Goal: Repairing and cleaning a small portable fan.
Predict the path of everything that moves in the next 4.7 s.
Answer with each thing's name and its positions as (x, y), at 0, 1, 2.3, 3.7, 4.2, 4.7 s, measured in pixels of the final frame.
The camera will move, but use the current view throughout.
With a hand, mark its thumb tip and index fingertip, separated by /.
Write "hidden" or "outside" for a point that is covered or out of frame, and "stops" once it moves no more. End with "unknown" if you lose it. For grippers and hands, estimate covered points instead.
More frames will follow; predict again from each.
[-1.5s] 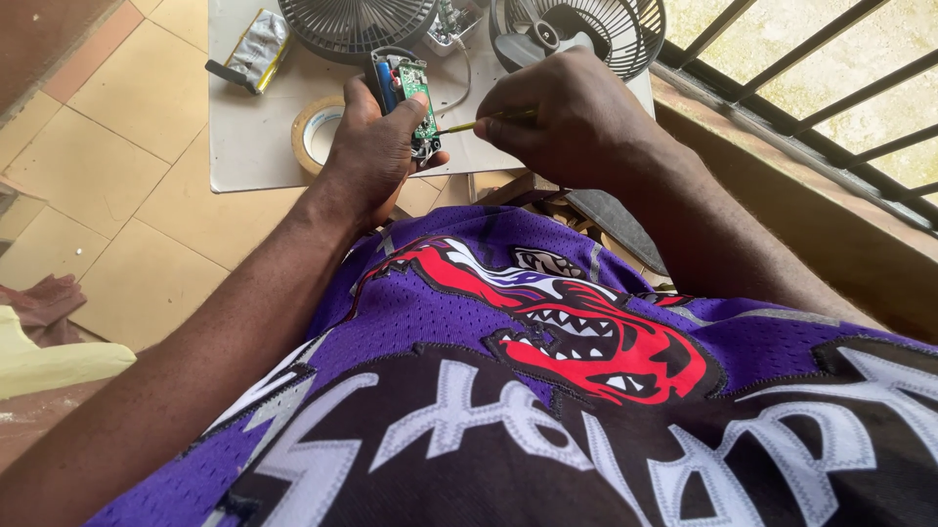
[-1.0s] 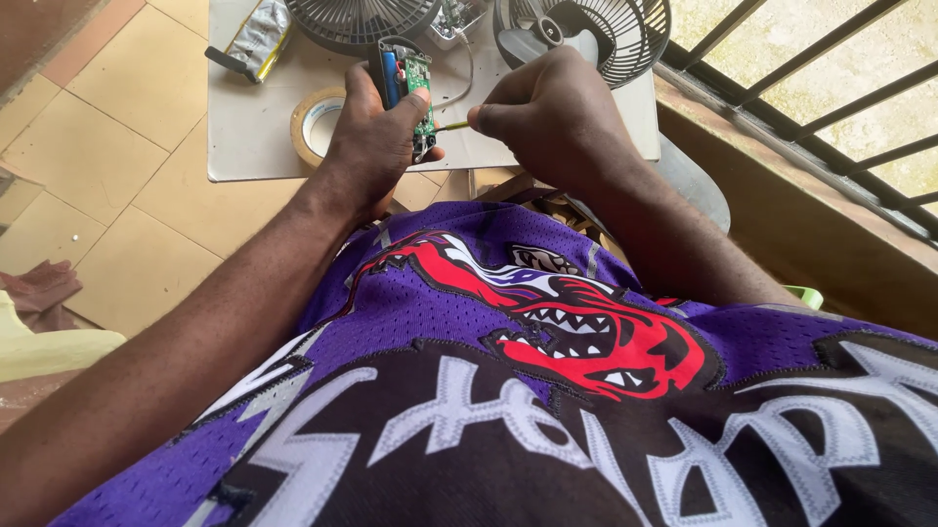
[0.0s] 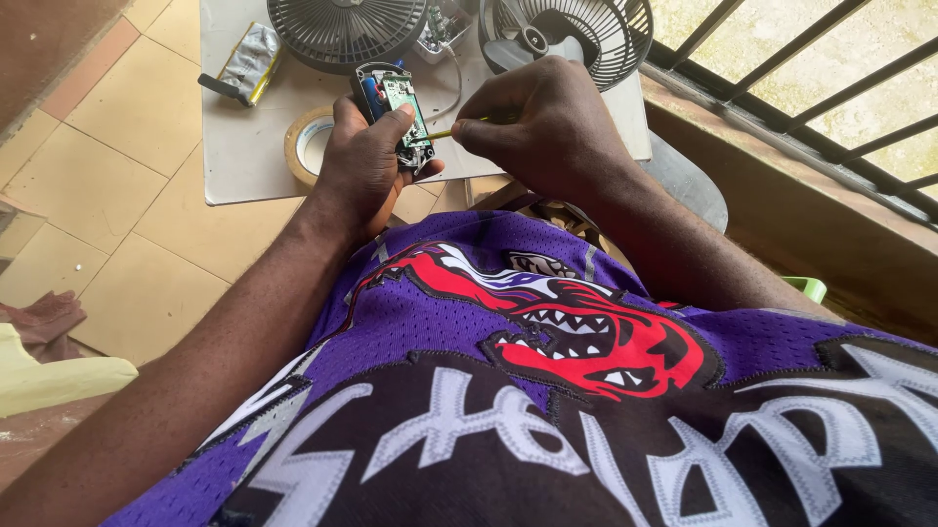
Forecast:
black fan motor housing with circuit board: (396, 114) (396, 115) (419, 128) (437, 125) stops
yellow screwdriver: (448, 133) (435, 143) (503, 126) hidden hidden hidden
left hand: (406, 106)/(392, 95) (408, 110)/(385, 95) (382, 73)/(434, 102) (388, 52)/(465, 93) stops
right hand: (465, 130)/(470, 123) (442, 128)/(461, 146) (516, 138)/(519, 112) (453, 132)/(434, 132) (451, 137)/(433, 136) (453, 137)/(437, 140)

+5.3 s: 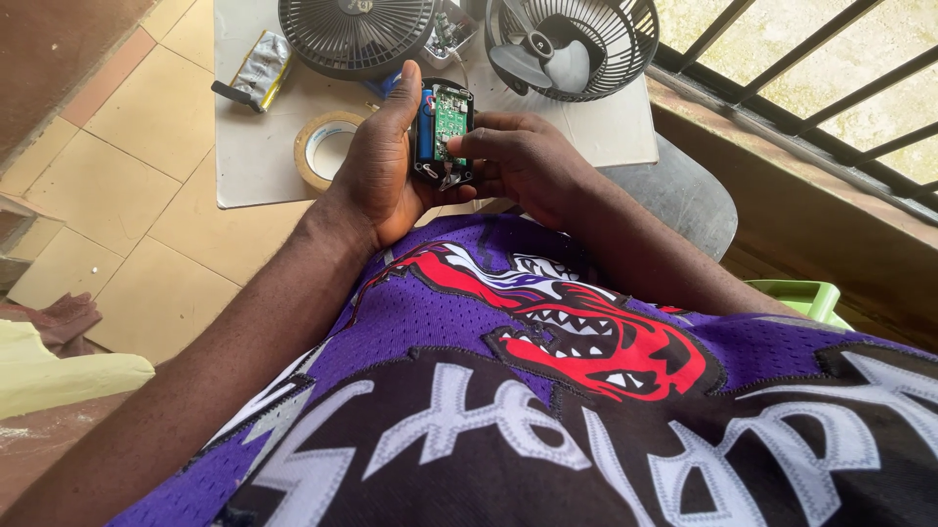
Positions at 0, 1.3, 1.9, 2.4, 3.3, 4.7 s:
black fan motor housing with circuit board: (443, 132) (443, 130) (455, 114) (461, 110) (473, 119) (482, 108)
left hand: (401, 62)/(471, 105) (403, 66)/(466, 98) (438, 105)/(455, 78) (441, 84)/(456, 89) (448, 84)/(450, 103) (430, 65)/(445, 87)
right hand: (459, 140)/(440, 138) (459, 139)/(438, 134) (486, 122)/(451, 100) (495, 113)/(453, 86) (516, 106)/(470, 121) (524, 106)/(469, 113)

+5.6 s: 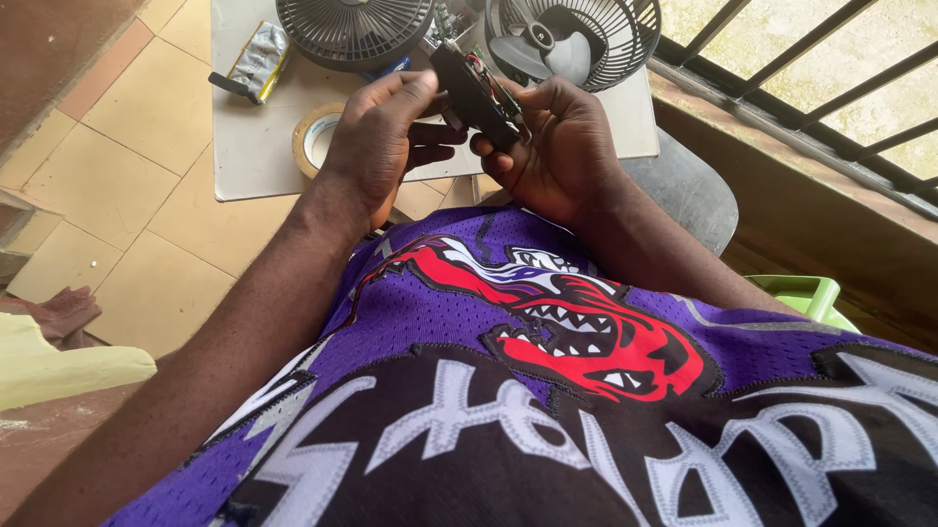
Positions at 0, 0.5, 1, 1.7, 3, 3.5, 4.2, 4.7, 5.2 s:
black fan motor housing with circuit board: (476, 97) (463, 102) (457, 114) (466, 116) (471, 115) (471, 115) (471, 115) (468, 82) (460, 61)
left hand: (426, 73)/(452, 91) (404, 65)/(438, 88) (411, 71)/(446, 103) (423, 75)/(457, 107) (424, 84)/(452, 104) (424, 84)/(453, 106) (424, 84)/(452, 106) (355, 45)/(433, 78) (340, 0)/(473, 19)
right hand: (526, 92)/(471, 78) (495, 122)/(468, 49) (481, 140)/(481, 89) (488, 123)/(473, 94) (504, 115)/(475, 91) (504, 115)/(475, 93) (504, 118)/(475, 93) (524, 86)/(480, 52) (522, 53)/(461, 21)

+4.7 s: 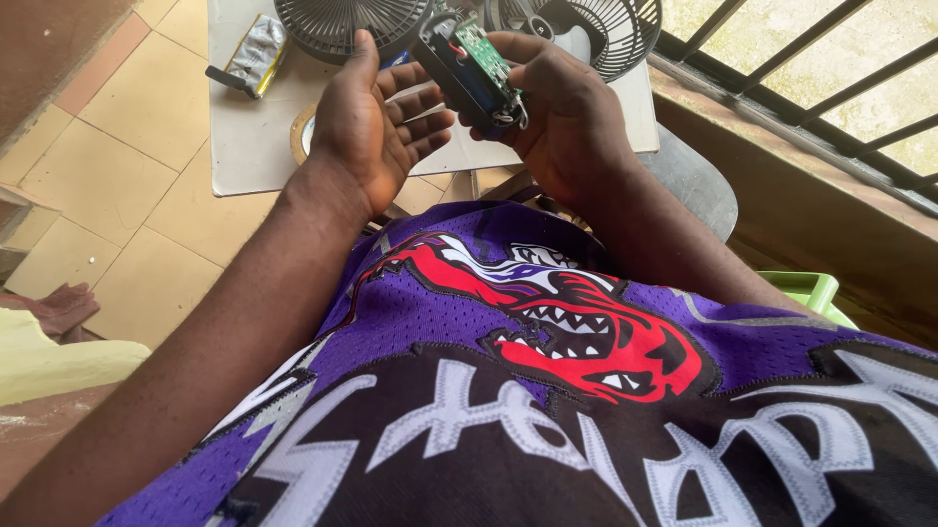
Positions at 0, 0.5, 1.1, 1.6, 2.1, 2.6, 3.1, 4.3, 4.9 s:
black fan motor housing with circuit board: (469, 73) (461, 51) (456, 54) (455, 60) (467, 117) (461, 126) (455, 89) (418, 97) (418, 98)
left hand: (354, 35)/(433, 69) outside/(474, 8) outside/(496, 17) outside/(500, 20) (363, 60)/(412, 87) (416, 61)/(427, 97) (415, 49)/(450, 56) (369, 52)/(441, 49) (374, 55)/(439, 53)
right hand: (526, 77)/(481, 42) (524, 43)/(462, 9) (519, 54)/(458, 23) (521, 56)/(459, 24) (508, 104)/(473, 82) (474, 142)/(468, 101) (453, 148)/(484, 39) (468, 113)/(480, 87) (477, 109)/(482, 92)

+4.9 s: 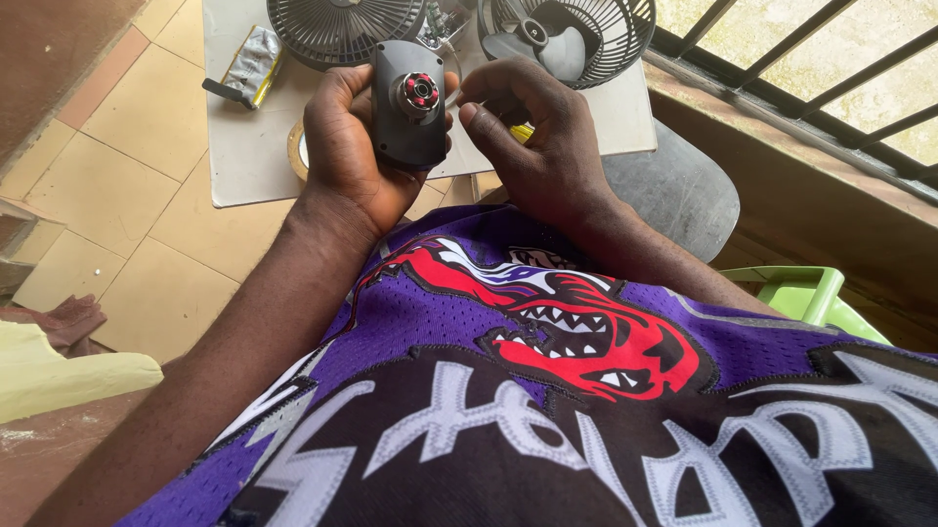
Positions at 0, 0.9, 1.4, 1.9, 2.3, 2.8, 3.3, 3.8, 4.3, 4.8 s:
black fan motor housing with circuit board: (409, 104) (408, 105) (431, 116) (410, 122) (420, 124) (441, 122) (444, 121) (449, 117) (454, 118) (443, 119)
left hand: (363, 64)/(428, 59) (363, 61)/(419, 61) (387, 74)/(438, 74) (367, 84)/(407, 96) (415, 90)/(412, 90) (398, 75)/(425, 101) (402, 77)/(420, 100) (402, 80)/(425, 97) (408, 81)/(433, 100) (389, 70)/(421, 93)
right hand: (467, 113)/(471, 97) (472, 109)/(473, 98) (488, 98)/(483, 85) (517, 77)/(512, 73) (436, 135)/(446, 120) (476, 107)/(451, 116) (477, 114)/(456, 126) (482, 117)/(469, 126) (487, 118)/(469, 125) (476, 123)/(455, 122)

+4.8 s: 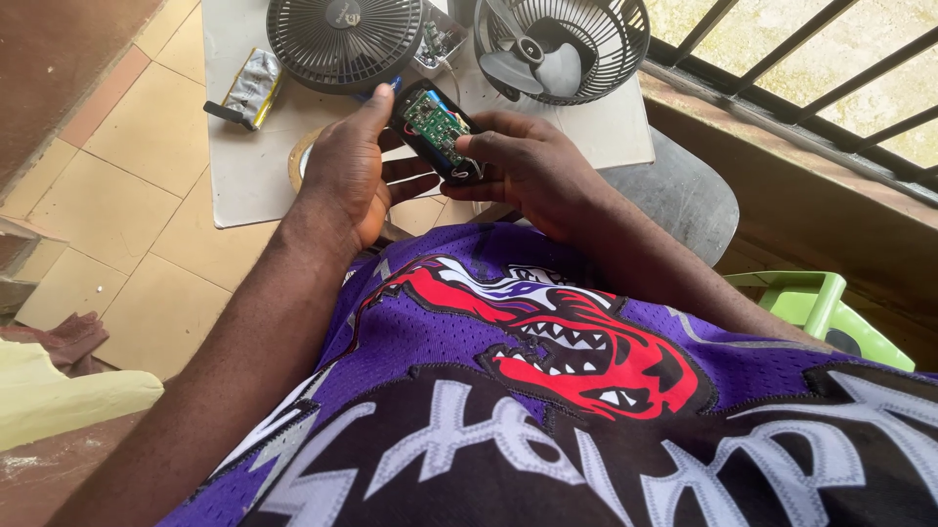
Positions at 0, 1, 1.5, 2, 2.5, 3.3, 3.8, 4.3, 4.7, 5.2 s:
black fan motor housing with circuit board: (437, 132) (388, 130) (405, 130) (394, 129) (392, 145) (396, 135) (404, 138) (455, 125) (459, 127) (445, 129)
grey fan blade: (529, 53) (529, 53) (523, 51) (515, 56) (504, 62) (465, 53) (512, 20) (518, 28) (502, 38) (482, 45)
left hand: (382, 85)/(414, 107) (323, 104)/(352, 106) (339, 101)/(371, 103) (342, 105)/(384, 99) (340, 66)/(398, 96) (338, 44)/(406, 84) (420, 114)/(391, 96) (462, 152)/(446, 81) (461, 166)/(443, 87) (436, 166)/(405, 90)
right hand: (468, 135)/(449, 134) (552, 48)/(552, 39) (488, 90)/(527, 39) unknown

